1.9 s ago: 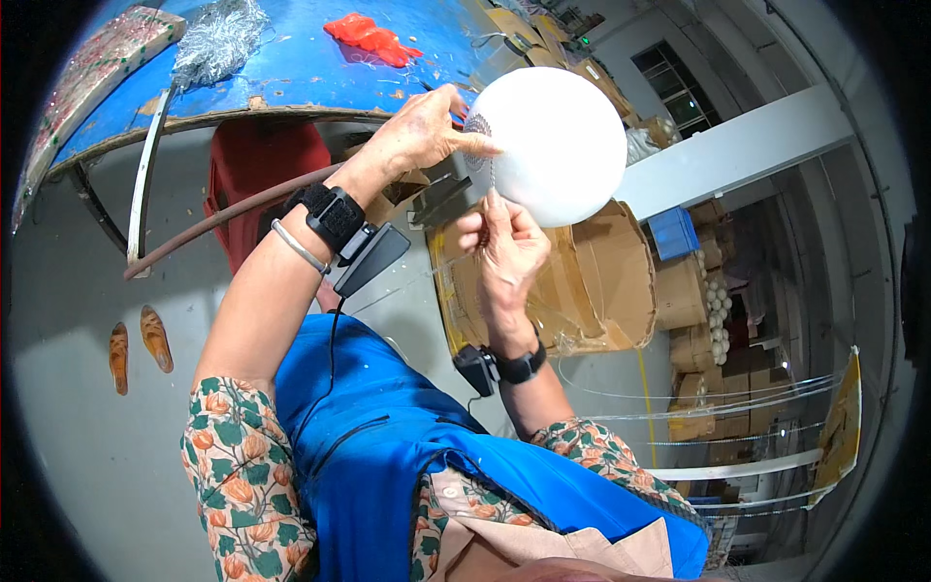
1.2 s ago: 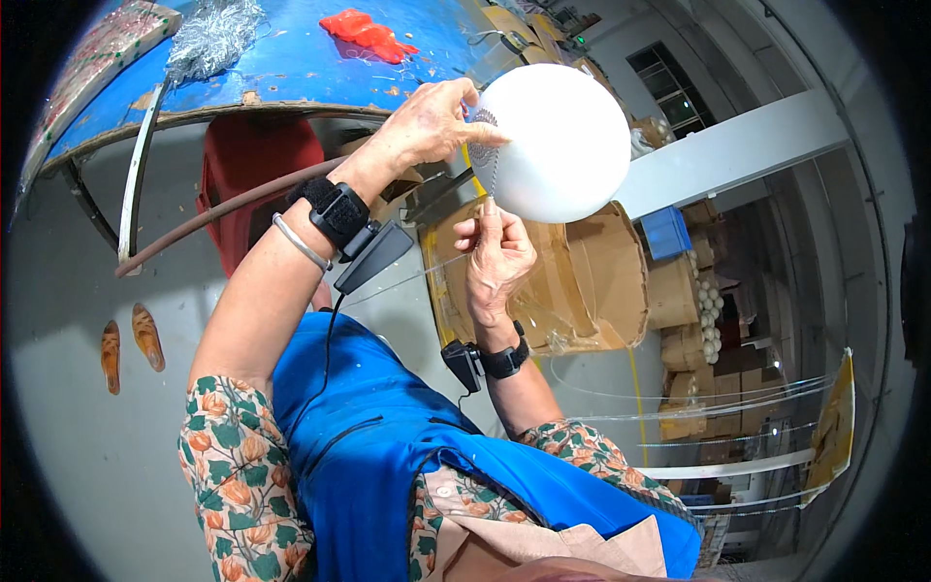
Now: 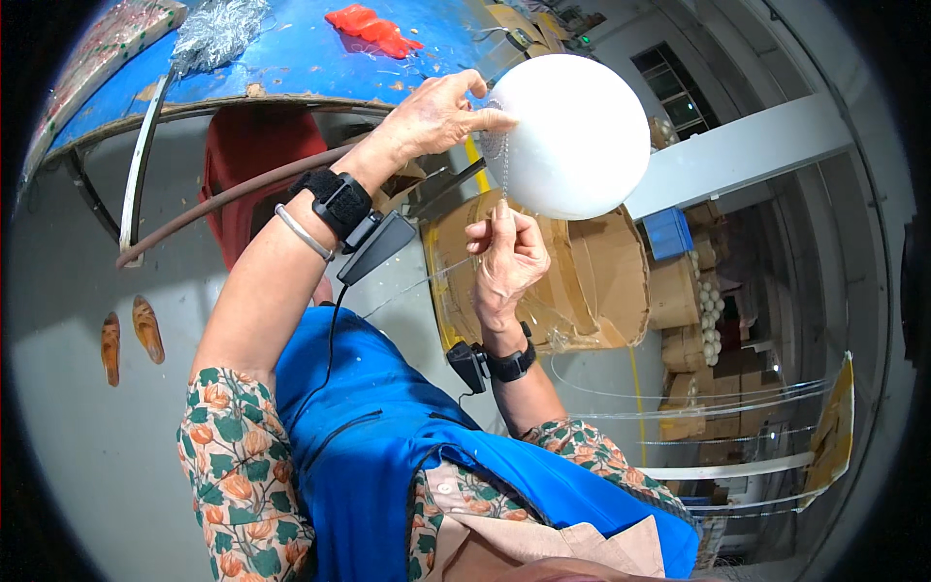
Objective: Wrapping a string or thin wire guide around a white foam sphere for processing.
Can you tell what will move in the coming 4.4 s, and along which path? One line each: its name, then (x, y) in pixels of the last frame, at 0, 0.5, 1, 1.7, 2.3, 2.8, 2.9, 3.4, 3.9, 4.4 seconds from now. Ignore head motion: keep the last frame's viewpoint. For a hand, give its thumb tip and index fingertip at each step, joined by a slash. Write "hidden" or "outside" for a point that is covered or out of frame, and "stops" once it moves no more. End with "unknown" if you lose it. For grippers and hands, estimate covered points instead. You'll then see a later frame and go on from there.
silver bead string: (505, 186) (512, 182) (504, 179) (508, 182) (516, 168) (517, 167) (517, 166) (504, 168) (518, 166) (519, 161)
left hand: (508, 124)/(484, 102) (515, 130)/(490, 129) (511, 136)/(471, 117) (507, 132)/(475, 123) (513, 116)/(489, 117) (513, 113)/(489, 112) (512, 112)/(491, 112) (506, 133)/(478, 112) (514, 113)/(473, 110) (510, 105)/(492, 110)
right hand: (505, 206)/(491, 216) (516, 198)/(500, 207) (506, 198)/(494, 210) (511, 199)/(497, 209) (519, 182)/(503, 189) (518, 180)/(502, 190) (518, 178)/(503, 189) (511, 180)/(495, 189) (524, 179)/(512, 189) (523, 173)/(510, 186)

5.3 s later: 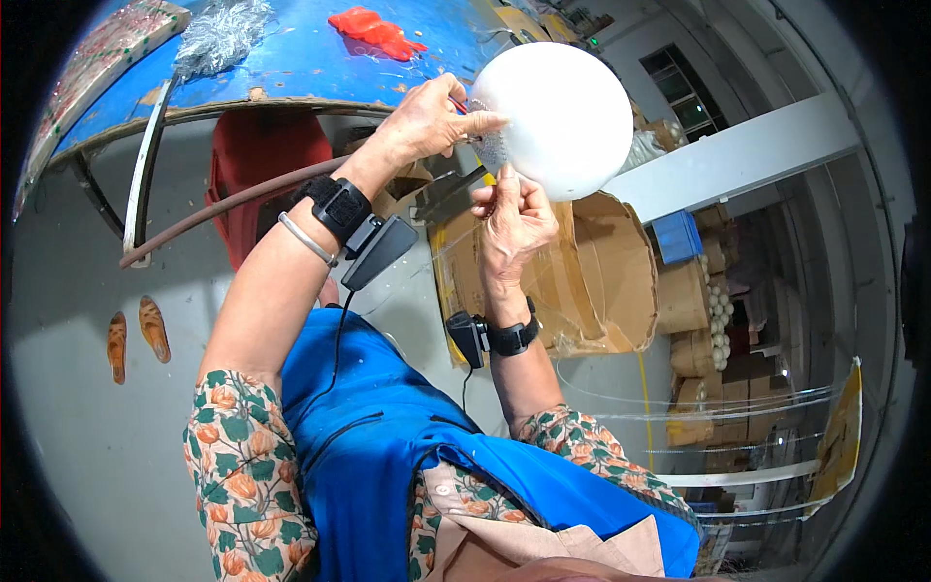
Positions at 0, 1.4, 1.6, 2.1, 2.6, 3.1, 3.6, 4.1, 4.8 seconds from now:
white foam sphere: (551, 122) (545, 127) (544, 123) (548, 128) (544, 127) (549, 129) (543, 126) (546, 130) (544, 141)
left hand: (499, 123)/(462, 103) (501, 118)/(460, 95) (499, 121)/(455, 94) (497, 115)/(464, 100) (496, 115)/(459, 102) (500, 108)/(476, 122) (497, 122)/(455, 83) (507, 127)/(473, 104) (500, 121)/(468, 110)

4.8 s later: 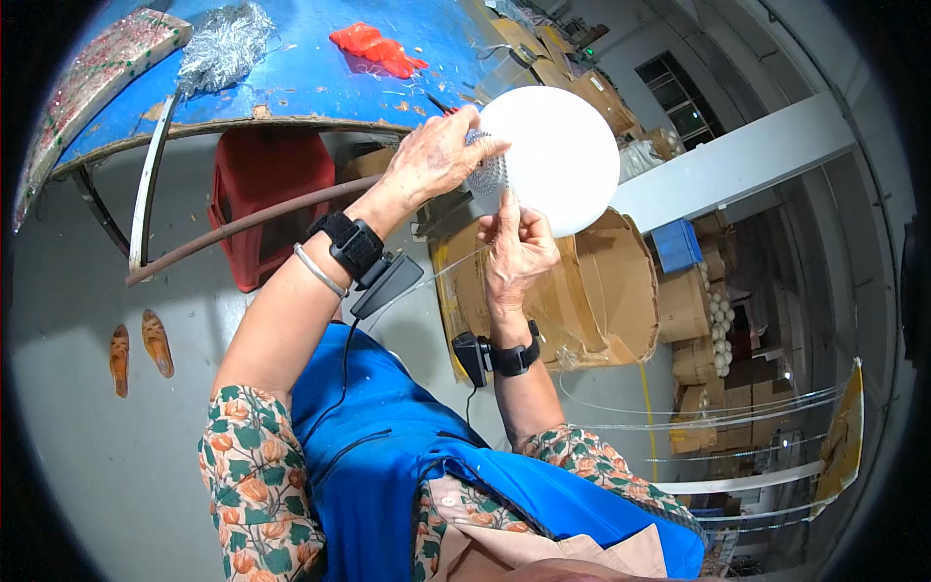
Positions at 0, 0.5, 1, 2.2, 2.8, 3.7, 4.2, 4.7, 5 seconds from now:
silver bead string: (508, 180) (488, 193) (504, 190) (505, 199) (500, 202) (500, 199) (514, 192) stops
left hand: (501, 143)/(469, 131) (501, 144)/(452, 120) (500, 137)/(470, 126) (508, 138)/(476, 151) (507, 146)/(463, 132) (500, 158)/(473, 130) (497, 139)/(472, 121) (506, 134)/(484, 148) (507, 155)/(465, 139)
right hand: (510, 197)/(501, 210) (495, 208)/(490, 215) (507, 207)/(498, 217) (504, 216)/(496, 226) (501, 223)/(492, 230) (505, 217)/(498, 221) (520, 211)/(512, 217) (518, 200)/(512, 209) (516, 204)/(509, 210)

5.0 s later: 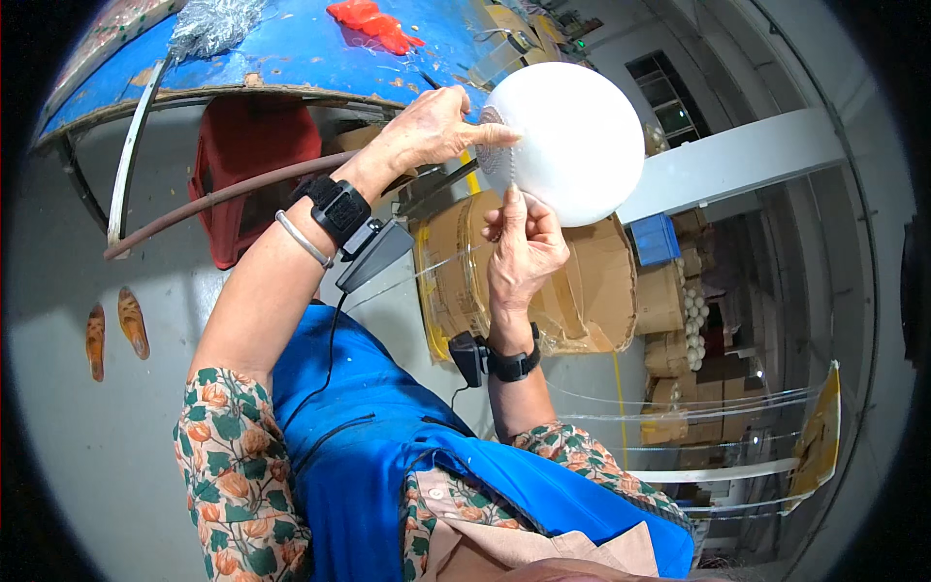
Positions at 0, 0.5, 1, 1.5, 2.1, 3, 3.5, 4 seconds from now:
white foam sphere: (561, 144) (559, 135) (562, 140) (555, 131) (558, 135) (549, 127) (553, 135) (546, 126)
left hand: (514, 142)/(468, 122) (510, 116)/(460, 116) (511, 111)/(476, 126) (508, 127)/(460, 127) (513, 116)/(467, 121) (502, 120)/(454, 108) (508, 117)/(457, 130) (504, 120)/(453, 115)

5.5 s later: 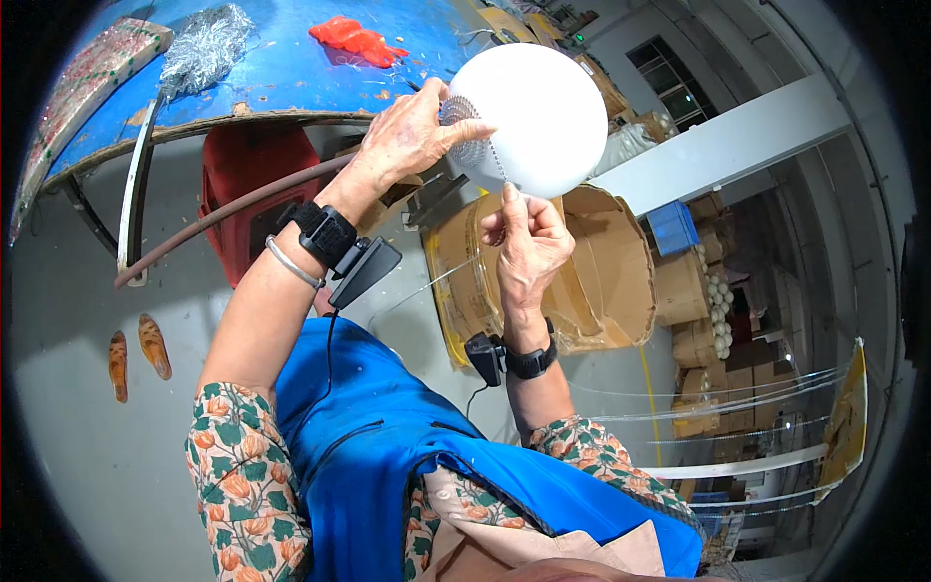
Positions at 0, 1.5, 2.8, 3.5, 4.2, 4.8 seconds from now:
white foam sphere: (527, 121) (527, 135) (534, 137) (543, 150) stops
left hand: (492, 135)/(439, 105) (492, 133)/(444, 109) (489, 118)/(449, 101) (496, 120)/(465, 115) (497, 117)/(461, 110) (502, 142)/(451, 123)

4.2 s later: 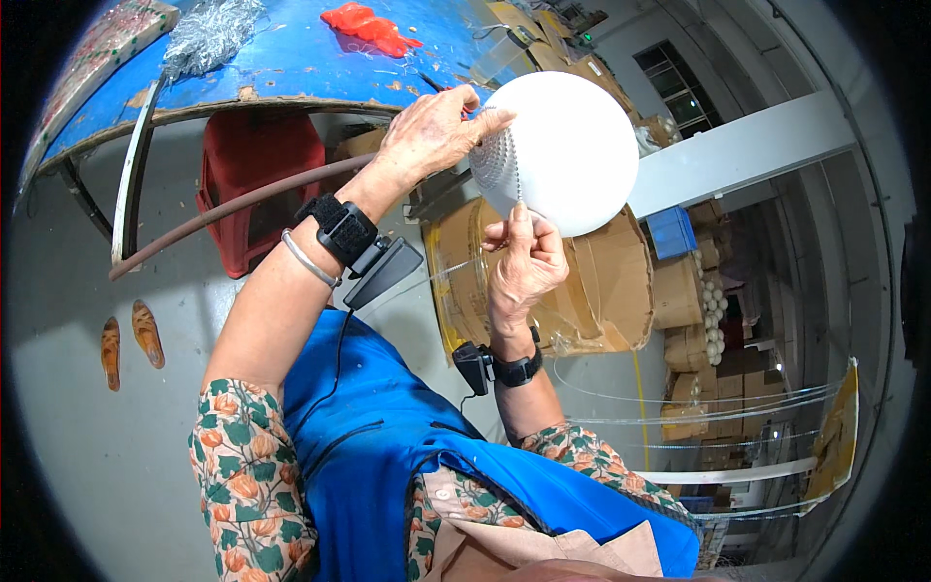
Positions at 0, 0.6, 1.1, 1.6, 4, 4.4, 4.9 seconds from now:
white foam sphere: (556, 154) (550, 155) (553, 148) (552, 151) (565, 148) (555, 131) (561, 136)
left hand: (509, 117)/(471, 107) (513, 143)/(460, 120) (510, 128)/(459, 115) (512, 130)/(454, 127) (519, 158)/(480, 130) (509, 123)/(472, 120) (508, 118)/(467, 116)
right hand: (524, 208)/(514, 215) (514, 204)/(504, 209) (507, 200)/(496, 206) (509, 203)/(499, 211) (524, 201)/(513, 209) (520, 211)/(511, 218) (520, 203)/(511, 210)

